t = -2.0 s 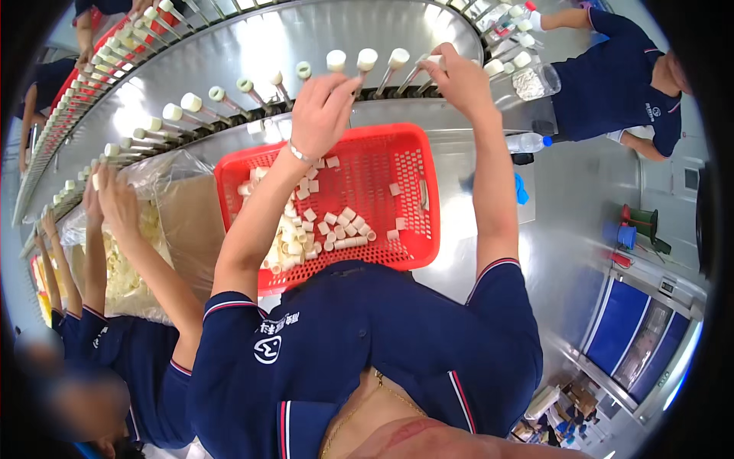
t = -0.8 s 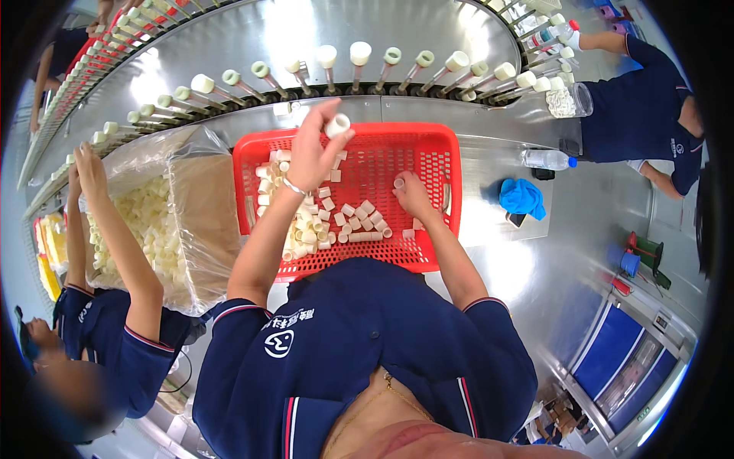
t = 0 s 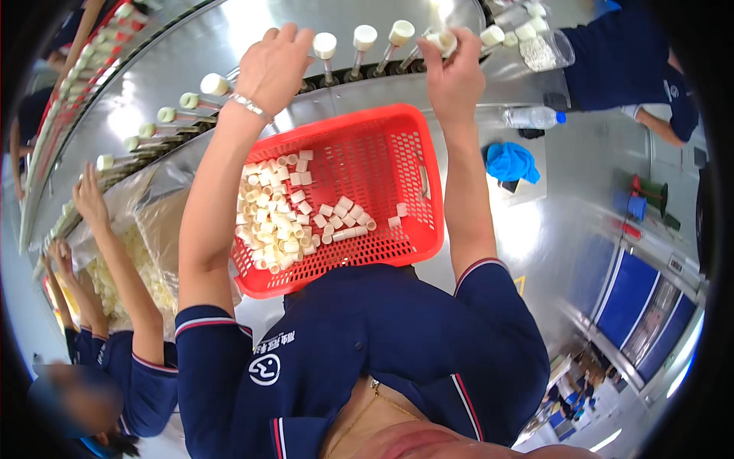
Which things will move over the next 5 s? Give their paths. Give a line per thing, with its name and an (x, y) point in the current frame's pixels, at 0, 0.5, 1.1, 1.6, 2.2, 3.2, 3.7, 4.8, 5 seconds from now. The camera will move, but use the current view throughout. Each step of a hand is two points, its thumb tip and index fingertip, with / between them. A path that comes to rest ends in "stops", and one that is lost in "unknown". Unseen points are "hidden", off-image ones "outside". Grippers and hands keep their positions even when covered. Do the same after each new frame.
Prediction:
white plastic cap: (442, 42) (410, 43) (363, 47) (208, 105) (155, 225) hidden hidden hidden hidden
left hand: (303, 61)/(304, 40) (399, 56)/(424, 16) (479, 209)/(487, 189) (159, 254)/(152, 241) (121, 240)/(116, 234) (370, 327)/(383, 328) (386, 250)/(394, 216) (387, 312)/(391, 290) (285, 174)/(284, 168)
right hand: (422, 42)/(448, 36) (501, 25)/(515, 32) (420, 38)/(432, 25) (346, 33)/(359, 8) (276, 103)/(281, 70) (277, 73)/(297, 59) (307, 178)/(306, 169) (327, 44)/(356, 48) (351, 55)/(363, 36)

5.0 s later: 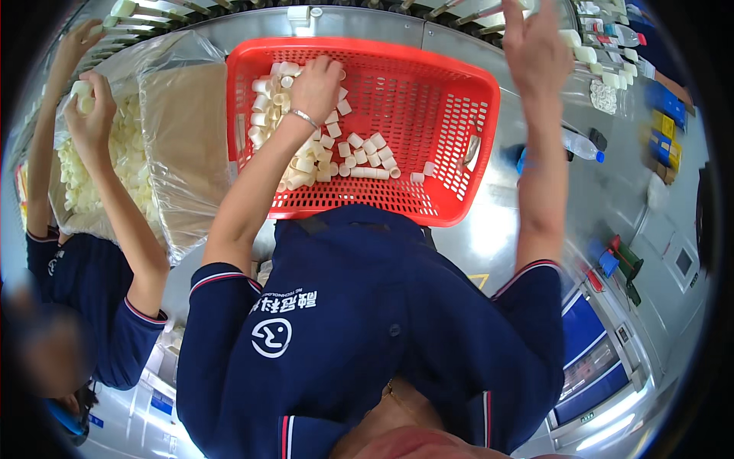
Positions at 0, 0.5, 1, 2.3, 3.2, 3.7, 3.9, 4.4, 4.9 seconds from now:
white plastic cap: hidden (318, 103) outside hidden hidden hidden hidden hidden hidden
white plastic cap: hidden hidden hidden hidden (367, 111) (483, 7) (507, 23) hidden hidden
white plastic cap: hidden hidden hidden hidden hidden (409, 115) (409, 115) (409, 115) (406, 86)
left hand: (337, 81)/(338, 74) (321, 110)/(318, 90) outside (329, 141)/(332, 119) (292, 7)/outside outside outside (351, 107)/(358, 86) (333, 125)/(337, 112)
right hand: (497, 6)/outside (335, 77)/(350, 76) (336, 107)/(334, 93) (521, 51)/(555, 56) (361, 111)/(358, 102) (469, 5)/outside (492, 15)/(501, 8) outside (406, 89)/(413, 77)

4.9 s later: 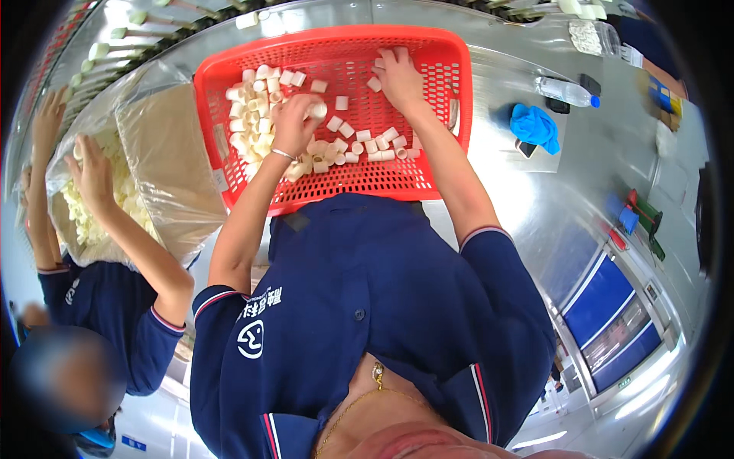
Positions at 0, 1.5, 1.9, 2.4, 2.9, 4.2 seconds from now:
white plastic cap: (380, 63) outside hidden hidden hidden hidden
white plastic cap: hidden hidden hidden (292, 44) outside hidden
white plastic cap: hidden (393, 109) (393, 109) (383, 104) (398, 58) hidden
left hand: (317, 114)/(318, 101) (306, 121)/(305, 102) (305, 137)/(304, 129) (305, 53)/(293, 34) outside (331, 85)/(342, 71)
right hand: (383, 67)/(387, 54) outside (381, 27)/(386, 10) (384, 109)/(388, 95) (388, 63)/(384, 47) (447, 31)/(462, 24)

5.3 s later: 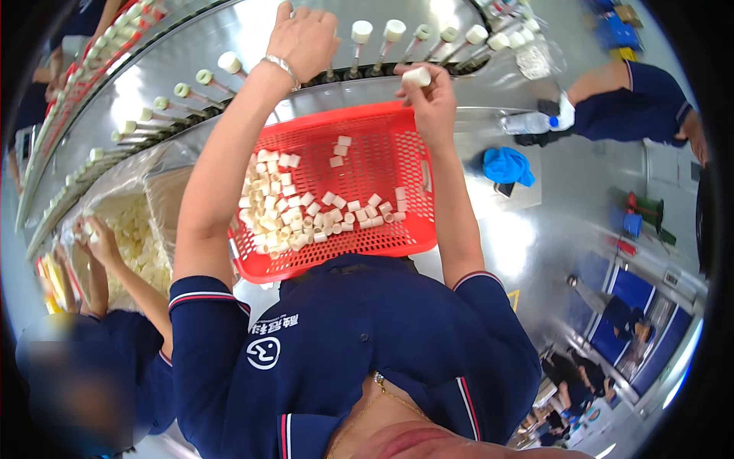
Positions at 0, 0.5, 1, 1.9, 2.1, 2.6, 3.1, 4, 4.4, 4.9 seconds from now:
white plastic cap: (416, 78) (477, 39) hidden hidden hidden hidden hidden hidden hidden hidden
white plastic cap: hidden hidden (334, 166) (270, 54) (290, 52) hidden hidden hidden hidden hidden
white plastic cap: (344, 140) (344, 142) (344, 144) (363, 96) (405, 40) hidden hidden hidden hidden hidden
white plastic cap: hidden hidden hidden (359, 186) (359, 186) (359, 186) (390, 180) (409, 37) hidden hidden
white plastic cap: hidden hidden hidden hidden hidden hidden hidden (266, 101) (280, 51) hidden
left hand: (334, 38)/(326, 30) (356, 128)/(361, 113) (334, 172)/(331, 162) (278, 63)/(268, 46) (294, 65)/(291, 48) (324, 195)/(331, 180) (321, 212)/(321, 202) (284, 105)/(268, 83) (285, 55)/(281, 37) (373, 119)/(381, 95)
right hand: (406, 80)/(413, 70) (464, 42)/(482, 37) (349, 151)/(347, 144) (353, 103)/(362, 89) (392, 45)/(404, 34) (398, 124)/(413, 111) (383, 188)/(391, 172) (419, 45)/(439, 24) (394, 158)/(399, 144) (392, 201)/(392, 193)

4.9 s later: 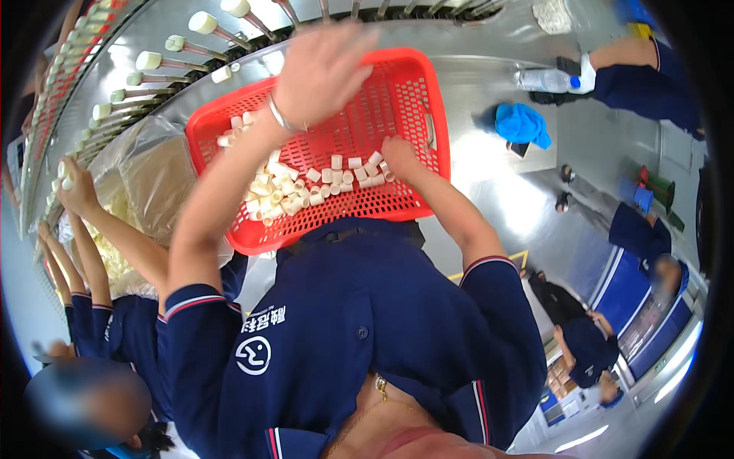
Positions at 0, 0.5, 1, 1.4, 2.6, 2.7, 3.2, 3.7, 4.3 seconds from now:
white plastic cap: hidden (349, 152) (297, 123) (242, 98) hidden hidden hidden hidden hidden
white plastic cap: hidden (388, 129) (385, 21) outside hidden hidden hidden hidden hidden
white plastic cap: hidden hidden hidden hidden (361, 151) (359, 142) (340, 67) hidden hidden
white plastic cap: hidden hidden hidden hidden hidden hidden hidden (290, 74) outside
left hand: (361, 66)/(368, 39) (348, 157)/(344, 146) (303, 135)/(300, 110) (253, 104)/(240, 87) (319, 53)/(313, 32) (307, 124)/(311, 110) (317, 179)/(317, 167) (300, 87)/(292, 66) outside
right hand: (391, 155)/(392, 147) (388, 131)/(387, 119) (381, 29)/(382, 7) outside (354, 133)/(367, 119) (353, 153)/(359, 134) (335, 79)/(329, 54) outside (446, 31)/(465, 5)

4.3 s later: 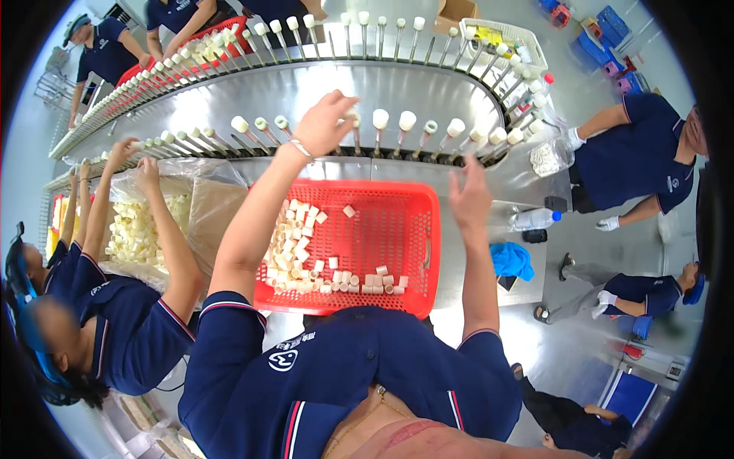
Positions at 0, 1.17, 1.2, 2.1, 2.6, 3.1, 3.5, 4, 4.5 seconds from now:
white plastic cap: hidden hidden hidden (331, 119) (384, 117) hidden hidden hidden hidden
white plastic cap: hidden hidden hidden hidden (391, 211) (391, 126) (446, 122) hidden hidden
white plastic cap: hidden hidden hidden hidden hidden hidden (347, 251) (323, 163) (367, 122)
white plastic cap: hidden hidden hidden hidden hidden (405, 248) (405, 248) (411, 214) (418, 171)
left hand: (350, 120)/(355, 101) (346, 278)/(351, 272) (347, 279)/(352, 272) (336, 127)/(330, 114) (380, 155)/(387, 130) (340, 292)/(341, 287) (351, 261)/(352, 247) (331, 170)/(325, 151) (368, 125)/(356, 115)
right hand: (452, 176)/(467, 156) (392, 183)/(393, 174) (400, 174)/(403, 164) (402, 223)/(403, 211) (391, 215)/(390, 206) (383, 136)/(392, 124) (406, 168)/(417, 152) (401, 248)/(399, 240) (422, 173)/(419, 163)

